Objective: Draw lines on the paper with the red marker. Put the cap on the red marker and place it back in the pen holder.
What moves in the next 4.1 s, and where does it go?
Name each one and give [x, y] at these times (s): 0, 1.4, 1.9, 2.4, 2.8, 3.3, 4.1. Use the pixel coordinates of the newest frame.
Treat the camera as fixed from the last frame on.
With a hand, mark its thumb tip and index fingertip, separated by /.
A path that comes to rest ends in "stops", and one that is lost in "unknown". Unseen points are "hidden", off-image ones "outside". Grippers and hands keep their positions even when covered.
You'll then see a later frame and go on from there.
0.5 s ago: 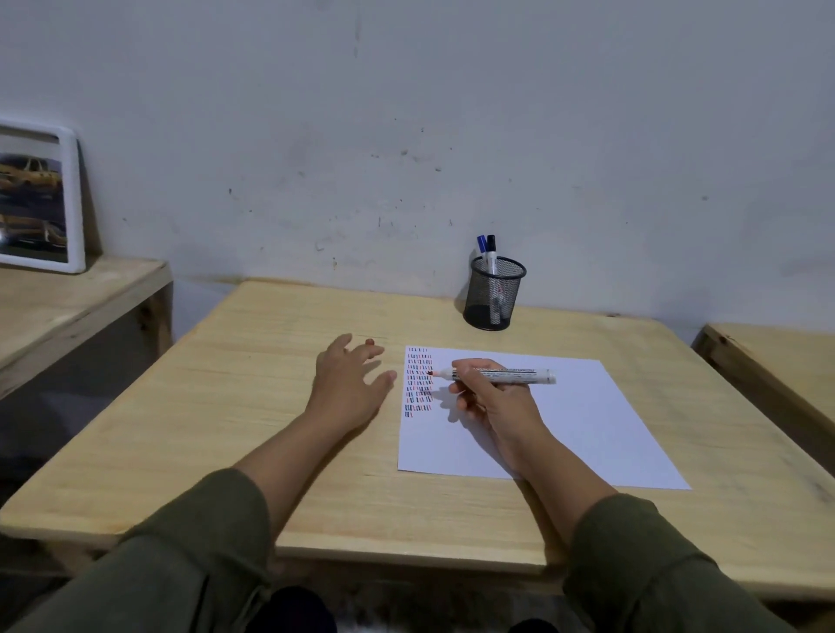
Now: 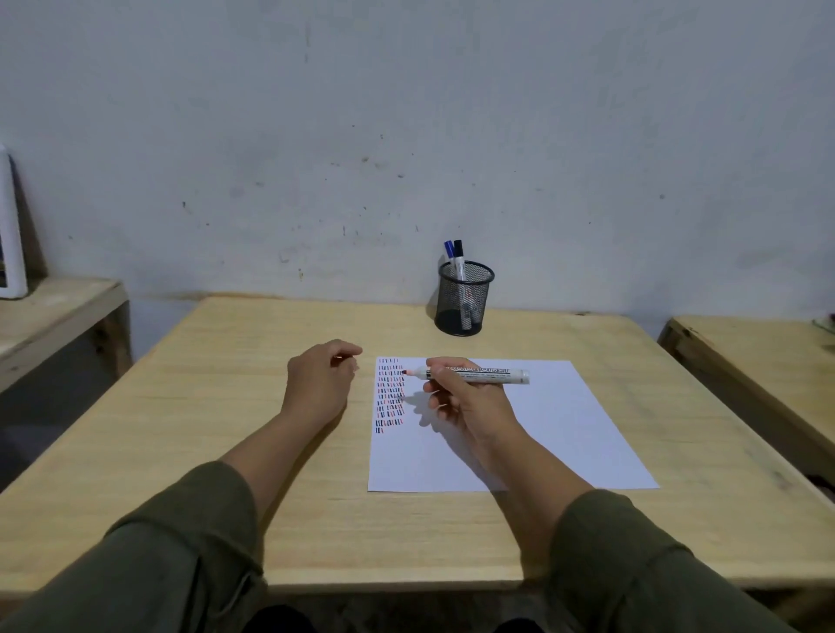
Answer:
red marker with white barrel: [467, 375] [471, 341] [441, 334] [441, 350] [487, 252] [469, 249] [464, 291]
red marker cap: hidden [395, 344] [373, 321] [429, 283] [512, 204] [474, 209] [454, 252]
left hand: [349, 356]/[359, 350] [396, 320]/[405, 343] [373, 307]/[382, 304] [427, 296]/[429, 282] [452, 262]/[440, 247] [454, 265]/[443, 253] [456, 273]/[447, 256]
right hand: [430, 371]/[425, 367] [417, 340]/[418, 344] [429, 333]/[412, 322] [436, 338]/[428, 306] [487, 248]/[523, 177] [465, 247]/[470, 189] [463, 273]/[448, 234]

